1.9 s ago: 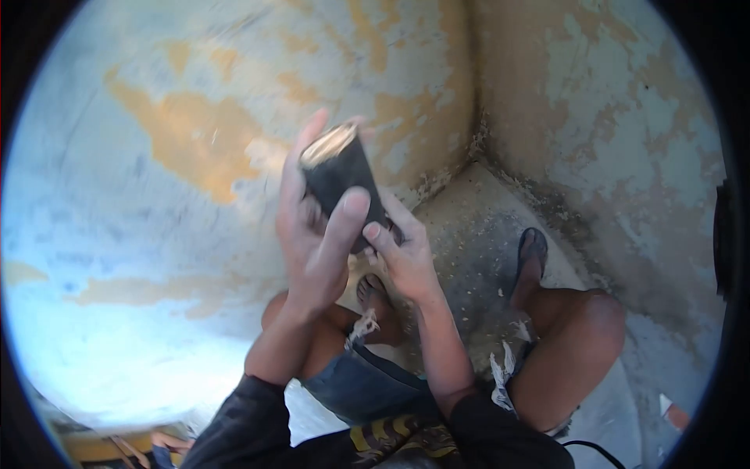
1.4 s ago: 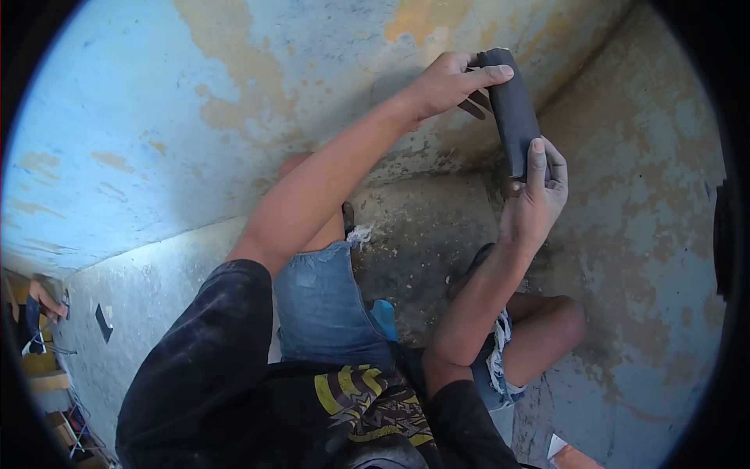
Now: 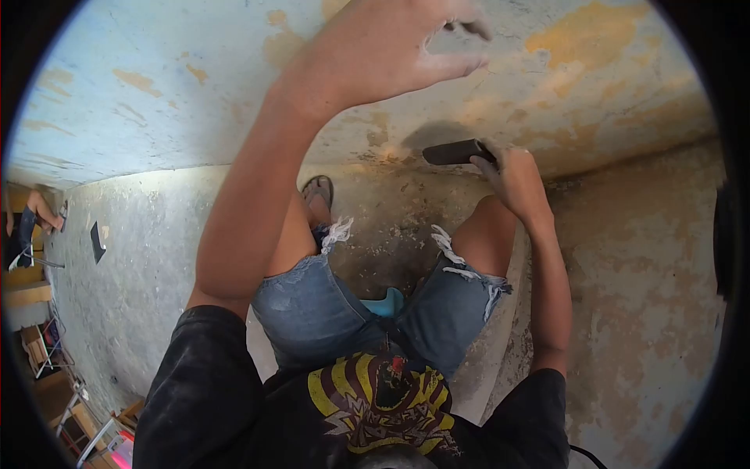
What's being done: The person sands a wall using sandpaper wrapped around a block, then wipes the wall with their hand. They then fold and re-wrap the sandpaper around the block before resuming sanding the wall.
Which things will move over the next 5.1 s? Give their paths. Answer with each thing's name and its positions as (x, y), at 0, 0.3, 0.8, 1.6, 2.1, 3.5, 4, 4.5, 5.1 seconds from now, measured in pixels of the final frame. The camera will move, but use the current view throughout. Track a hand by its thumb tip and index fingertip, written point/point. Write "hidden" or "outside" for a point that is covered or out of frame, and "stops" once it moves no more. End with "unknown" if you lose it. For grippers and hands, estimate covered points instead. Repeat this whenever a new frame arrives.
block wrapped in black sandpaper: (462, 152) (439, 147) (426, 154) (387, 181) (384, 191) hidden (391, 184) (367, 183) (351, 200)
left hand: (468, 51)/(480, 33) outside outside unknown
right hand: (481, 158)/(484, 146) (453, 150)/(455, 137) (430, 157)/(434, 145) (402, 175)/(407, 167) (399, 186)/(399, 179) unknown

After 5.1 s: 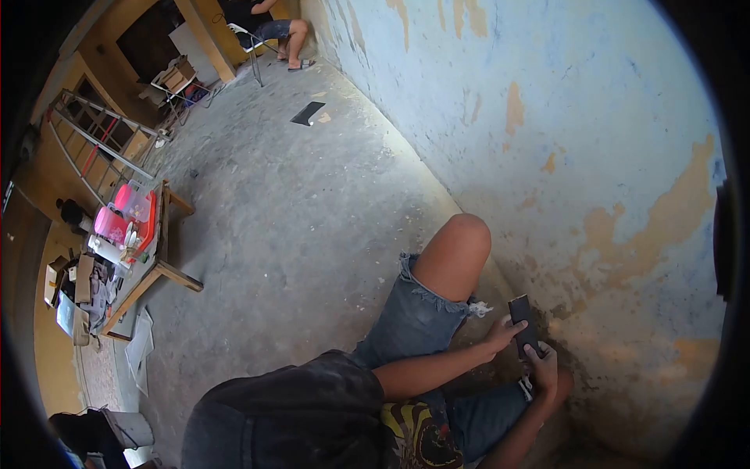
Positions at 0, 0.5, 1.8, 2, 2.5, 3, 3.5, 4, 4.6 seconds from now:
block wrapped in black sandpaper: (524, 327) (535, 329) hidden hidden (507, 300) (523, 314) (527, 312) (521, 318) (509, 305)
left hand: (527, 322)/(523, 321) (536, 330)/(537, 325) (595, 298)/(600, 301) (586, 327)/(583, 330) (556, 374)/(553, 367) (538, 366)/(537, 366) (472, 330)/(474, 331) (479, 348)/(483, 348) (549, 393)/(545, 396)
right hand: (528, 345)/(528, 350) (530, 353)/(533, 352) (545, 337)/(550, 327) (538, 334)/(543, 324) (508, 350)/(517, 339) (497, 357)/(506, 347) (493, 352)/(502, 344) (485, 367)/(496, 361) (516, 347)/(526, 343)

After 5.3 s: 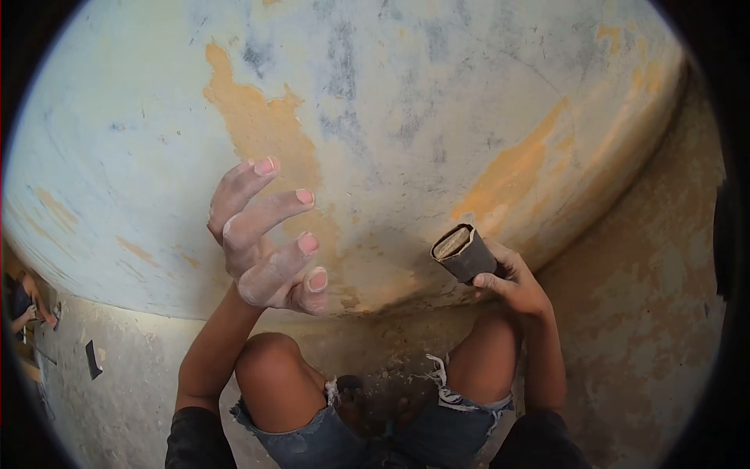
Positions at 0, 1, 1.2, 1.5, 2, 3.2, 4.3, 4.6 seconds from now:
block wrapped in black sandpaper: (468, 257) (462, 252) (444, 259) (441, 253) (411, 277) (384, 286) (424, 278) (437, 268)
left hand: (317, 269)/(310, 242) (322, 252)/(297, 229) (325, 258)/(297, 236) (335, 259)/(307, 236) (363, 314)/(364, 296) (376, 308)/(368, 297) (311, 269)/(251, 234) (314, 266)/(255, 239)
right hand: (471, 279)/(461, 259) (449, 268)/(449, 268) (432, 278)/(431, 275) (430, 277)/(430, 270) (406, 298)/(406, 293) (387, 307)/(379, 296) (426, 292)/(423, 284) (436, 280)/(431, 274)

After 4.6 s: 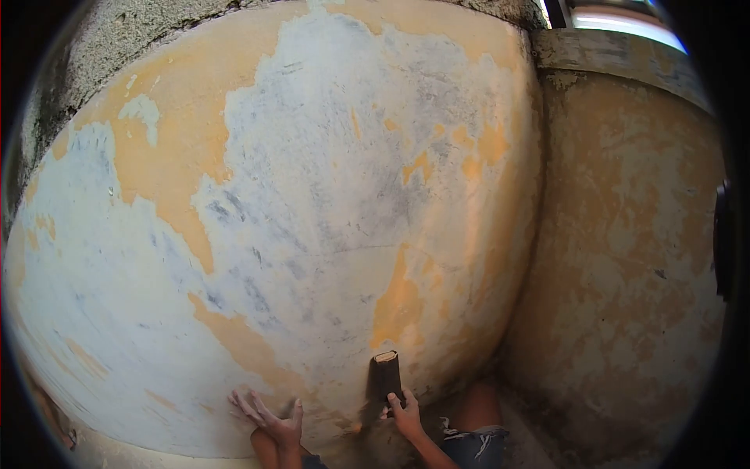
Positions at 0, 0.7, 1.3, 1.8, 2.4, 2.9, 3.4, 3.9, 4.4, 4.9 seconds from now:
block wrapped in black sandpaper: (388, 380) (379, 379) (379, 375) (378, 373) (376, 376) (386, 370) (399, 363) (409, 358) (420, 353) (398, 336)
left hand: (294, 400)/(248, 388) (291, 403)/(235, 394) (287, 399)/(229, 394) (275, 403)/(218, 395) (291, 398)/(236, 384) unknown
right hand: (388, 389)/(387, 385) (382, 391)/(382, 385) (385, 387)/(387, 379) (382, 385)/(382, 378) (383, 387)/(383, 380) (394, 382)/(390, 376) (405, 375)/(401, 370) (414, 371)/(409, 372) (420, 367)/(416, 369) (404, 364)/(401, 365)

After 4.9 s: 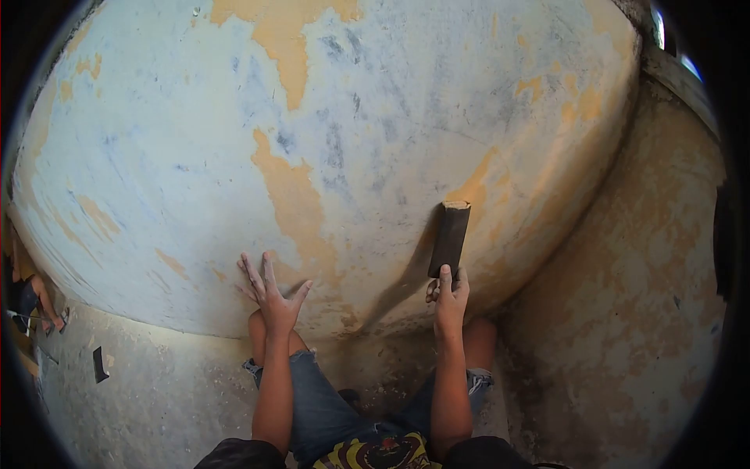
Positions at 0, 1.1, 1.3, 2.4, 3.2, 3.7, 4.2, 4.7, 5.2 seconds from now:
block wrapped in black sandpaper: (449, 240) (440, 251) (418, 284) (401, 277) (378, 292) (365, 301) (351, 307) (346, 295) (363, 291)
left hand: (309, 284)/(265, 254) (316, 196)/(265, 131) (374, 71)/outside (390, 45)/outside unknown
right hand: (447, 270)/(441, 271) (442, 278)/(437, 275) (421, 290)/(419, 287) (393, 294)/(390, 295) unknown

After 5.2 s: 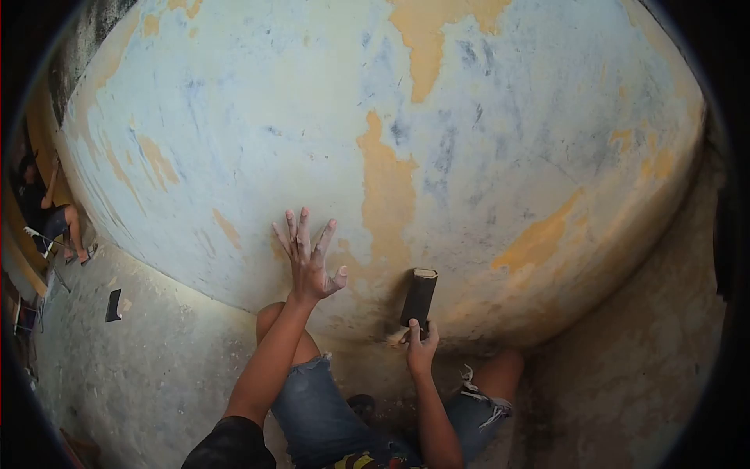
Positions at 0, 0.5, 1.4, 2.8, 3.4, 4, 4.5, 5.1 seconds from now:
block wrapped in black sandpaper: (418, 300) (454, 299) (475, 297) (479, 299) (468, 311) (427, 334) (388, 360) (391, 352)
right hand: (412, 324)/(412, 325) (449, 317)/(446, 317) (471, 315)/(467, 312) (482, 316)/(478, 312) (468, 321)/(468, 314) (442, 338)/(430, 343) (433, 344)/(417, 350) (398, 374)/(400, 377)

